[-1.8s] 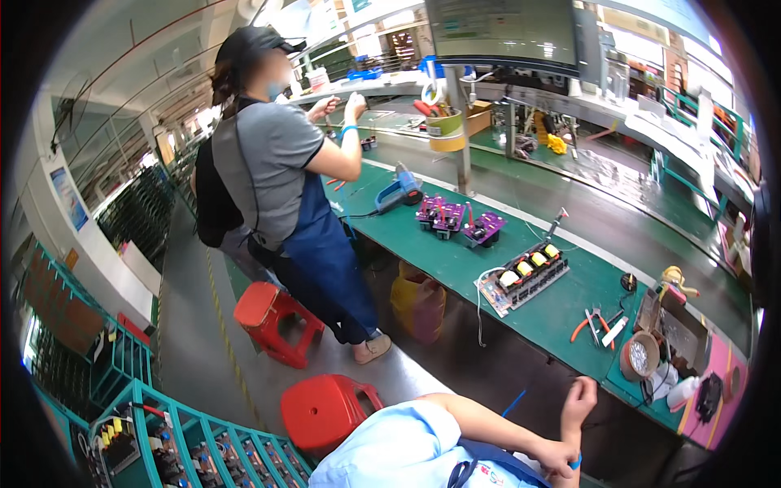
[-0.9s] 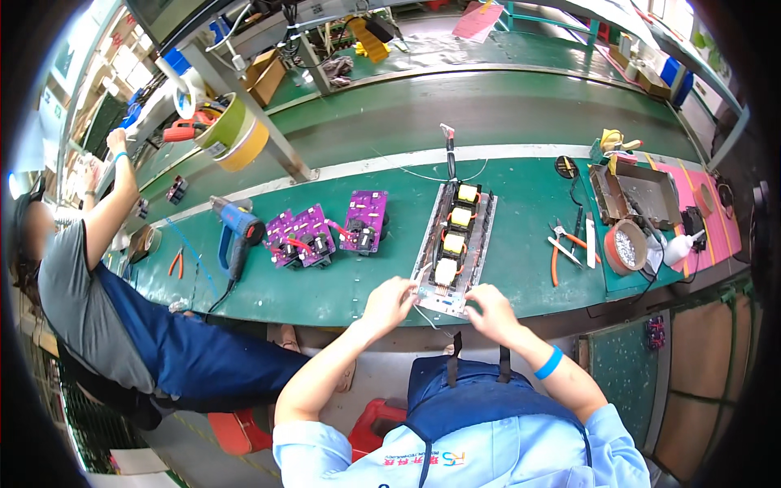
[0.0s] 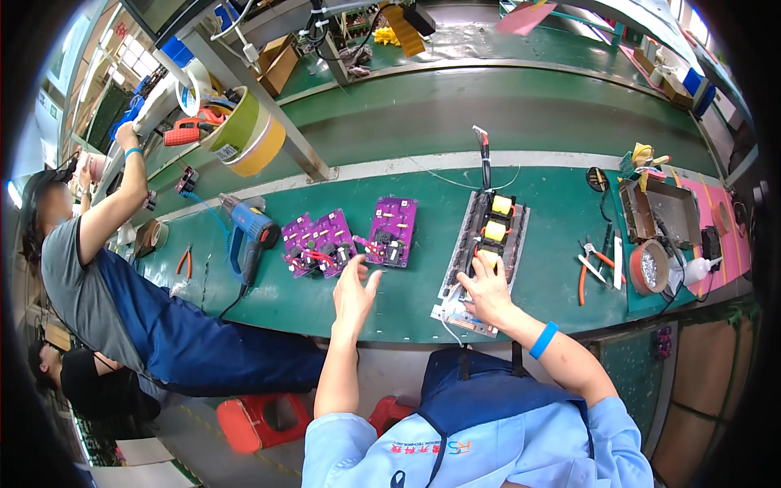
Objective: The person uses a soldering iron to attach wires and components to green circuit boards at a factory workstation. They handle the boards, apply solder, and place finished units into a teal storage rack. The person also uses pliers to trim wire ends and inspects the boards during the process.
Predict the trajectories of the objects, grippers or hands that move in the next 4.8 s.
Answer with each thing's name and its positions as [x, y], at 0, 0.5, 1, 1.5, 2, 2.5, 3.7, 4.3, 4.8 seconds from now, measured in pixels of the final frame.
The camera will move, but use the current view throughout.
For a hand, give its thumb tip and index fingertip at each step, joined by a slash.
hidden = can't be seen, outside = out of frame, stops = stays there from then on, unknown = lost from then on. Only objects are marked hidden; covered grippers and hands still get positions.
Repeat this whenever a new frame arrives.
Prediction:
green circuit board with yellow transformers: [487, 260] [509, 263] [511, 267] [503, 271] [497, 290] [500, 294] [494, 290] [496, 292] [511, 279]
left hand: [376, 272]/[364, 261] [436, 321]/[432, 309] [496, 251]/[523, 242] [503, 247]/[522, 246] [486, 275]/[508, 261] [495, 312]/[494, 267] [483, 302]/[484, 274] [488, 303]/[488, 279] [497, 325]/[484, 288]
right hand: [468, 304]/[461, 275] [520, 308]/[513, 299] [505, 357]/[508, 346] [486, 359]/[499, 327] [576, 383]/[569, 384] [640, 330]/[631, 315] [580, 328]/[575, 317] [582, 276]/[587, 261] [577, 255]/[581, 248]

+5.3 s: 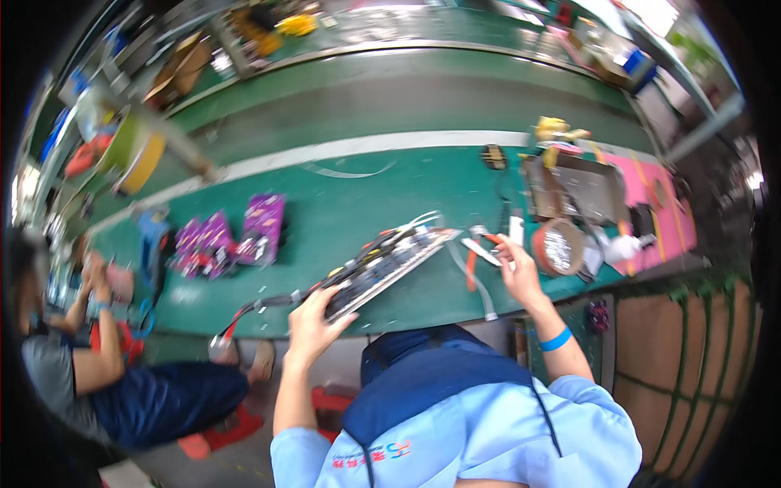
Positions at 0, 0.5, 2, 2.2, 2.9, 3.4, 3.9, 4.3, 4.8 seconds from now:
green circuit board with yellow transformers: [384, 268] [379, 268] [363, 254] [362, 253] [363, 249] [362, 249] [371, 267] [376, 275] [376, 275]
soldering iron: [592, 231] [592, 231] [424, 299] [412, 297] [407, 291] [405, 291] [516, 259] [602, 233] [593, 223]
left hand: [354, 316]/[337, 289] [351, 321]/[337, 288] [328, 299]/[327, 267] [328, 296]/[328, 267] [325, 294]/[326, 265] [325, 295]/[326, 265] [345, 316]/[333, 279] [353, 326]/[340, 289] [350, 327]/[329, 297]
right hand: [503, 258]/[501, 237] [604, 231]/[588, 225] [425, 309]/[424, 298] [408, 307]/[406, 295] [403, 303]/[400, 293] [406, 303]/[402, 293] [527, 273]/[524, 258] [608, 234]/[608, 234] [615, 237]/[607, 235]

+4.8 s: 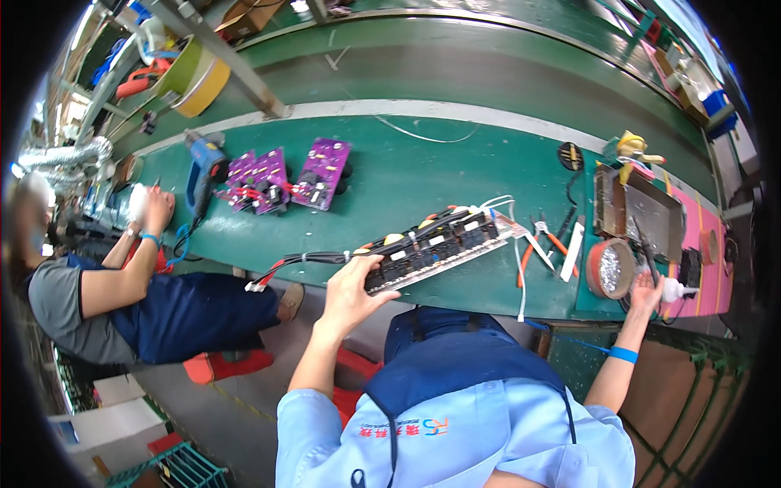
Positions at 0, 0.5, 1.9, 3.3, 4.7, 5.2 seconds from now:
green circuit board with yellow transformers: [433, 248] [418, 246] [432, 248] [434, 270] [416, 240] [418, 249]
left hand: [394, 294]/[380, 259] [394, 279]/[330, 256] [383, 293]/[358, 258] [412, 327]/[395, 306] [348, 278]/[350, 256] [405, 283]/[415, 270]
right hand: [662, 276]/[656, 271] [657, 267]/[648, 259] [502, 208]/[495, 204] [509, 247]/[505, 246] [478, 244]/[469, 228] [480, 261]/[471, 242]

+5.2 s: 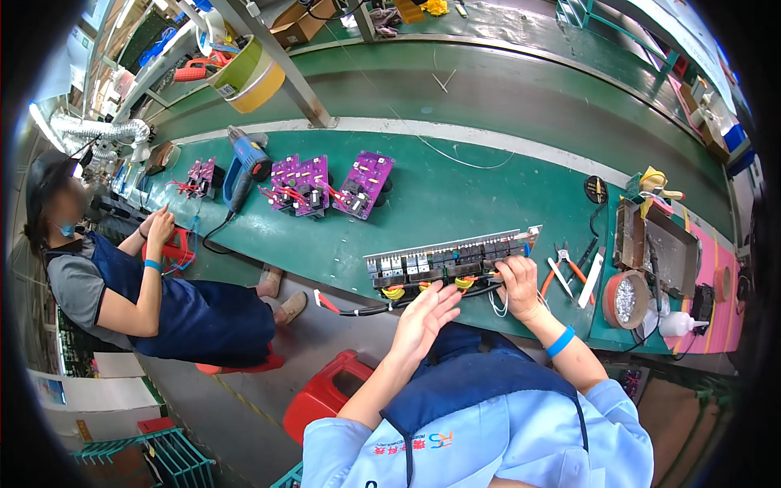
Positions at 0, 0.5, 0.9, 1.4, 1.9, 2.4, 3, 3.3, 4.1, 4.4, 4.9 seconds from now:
green circuit board with yellow transformers: [449, 265] [450, 282] [452, 278] [452, 277] [449, 263] [447, 262] [450, 267] [451, 277] [448, 280] [451, 275] [451, 282]
soldering iron: [655, 272] [655, 272] [655, 272] [655, 272] [655, 272] [655, 272] [655, 272] [655, 272] [655, 272] [670, 280] [660, 268]
left hand: [433, 295]/[444, 284] [449, 287]/[453, 284] [449, 283]/[452, 276] [412, 296]/[422, 289] [389, 286]/[395, 272] [384, 278]/[396, 270] [386, 279]/[394, 282] [388, 288]/[396, 290] [391, 294]/[403, 288] [395, 287]/[404, 285] [400, 292]/[409, 293]
right hand: [504, 284]/[499, 263] [503, 295]/[499, 286] [504, 292]/[500, 280] [508, 290]/[502, 276] [510, 278]/[502, 259] [510, 279]/[501, 259] [508, 288]/[502, 269] [517, 300]/[506, 282] [671, 298]/[662, 289] [678, 308]/[673, 296] [685, 290]/[677, 278]

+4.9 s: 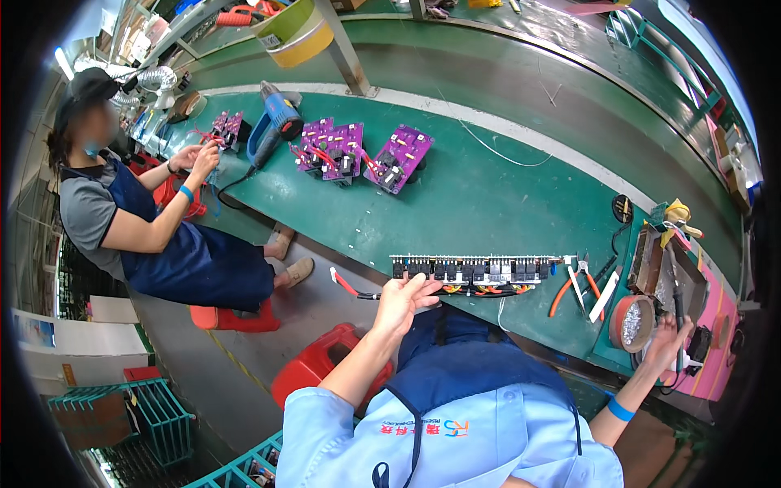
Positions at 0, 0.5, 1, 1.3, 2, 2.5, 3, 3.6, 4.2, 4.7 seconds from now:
green circuit board with yellow transformers: [473, 272] [476, 293] [477, 291] [475, 292] [475, 290] [474, 289] [475, 290] [475, 281] [476, 265] [475, 262]
soldering iron: [677, 299] [516, 257] [467, 243] [466, 245] [464, 246] [464, 247] [469, 240] [590, 234] [618, 279] [595, 256]
left hand: [421, 273]/[429, 276] [428, 315]/[435, 310] [431, 312]/[437, 306] [431, 314]/[436, 307] [431, 313]/[436, 307] [431, 312]/[437, 308] [431, 313]/[437, 309] [428, 292]/[433, 289] [421, 280]/[427, 272] [422, 272]/[430, 267]
right hand: [689, 327]/[684, 313] [547, 247]/[540, 253] [470, 229]/[472, 238] [470, 230]/[474, 241] [468, 231]/[472, 242] [470, 229]/[471, 240] [477, 218]/[474, 228] [634, 224]/[620, 216] [609, 267]/[614, 246] [578, 251]/[590, 235]

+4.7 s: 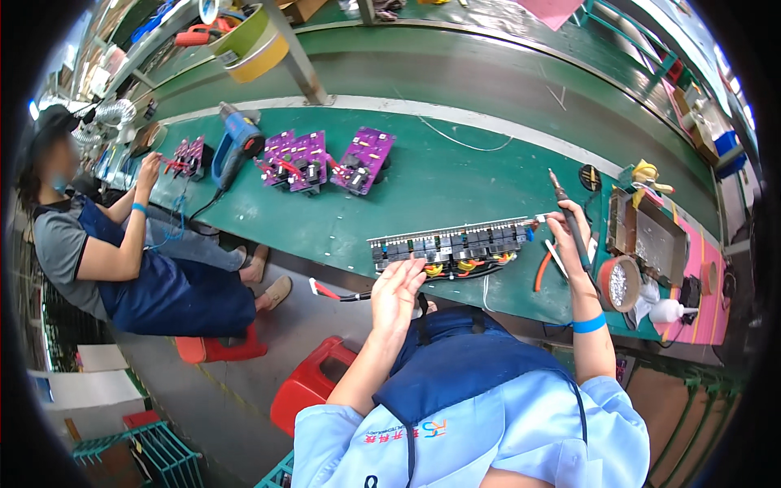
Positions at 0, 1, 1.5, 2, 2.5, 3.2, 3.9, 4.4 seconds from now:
green circuit board with yellow transformers: [451, 248] [460, 277] [461, 277] [460, 277] [460, 277] [454, 254] [447, 259] [459, 270]
soldering iron: [569, 217] [466, 206] [445, 233] [447, 236] [480, 196] [565, 209] [566, 222] [579, 243]
left hand: [400, 267]/[407, 260] [410, 308]/[420, 308] [412, 310]/[419, 308] [411, 310]/[418, 309] [410, 309]/[418, 308] [396, 273]/[409, 267] [358, 244]/[381, 276] [387, 262]/[400, 266]
right hand: [551, 221]/[560, 203] [460, 194]/[457, 205] [435, 225]/[436, 235] [440, 226]/[438, 235] [482, 183]/[472, 190] [550, 217]/[557, 202] [548, 222]/[553, 207] [567, 245]/[573, 236]

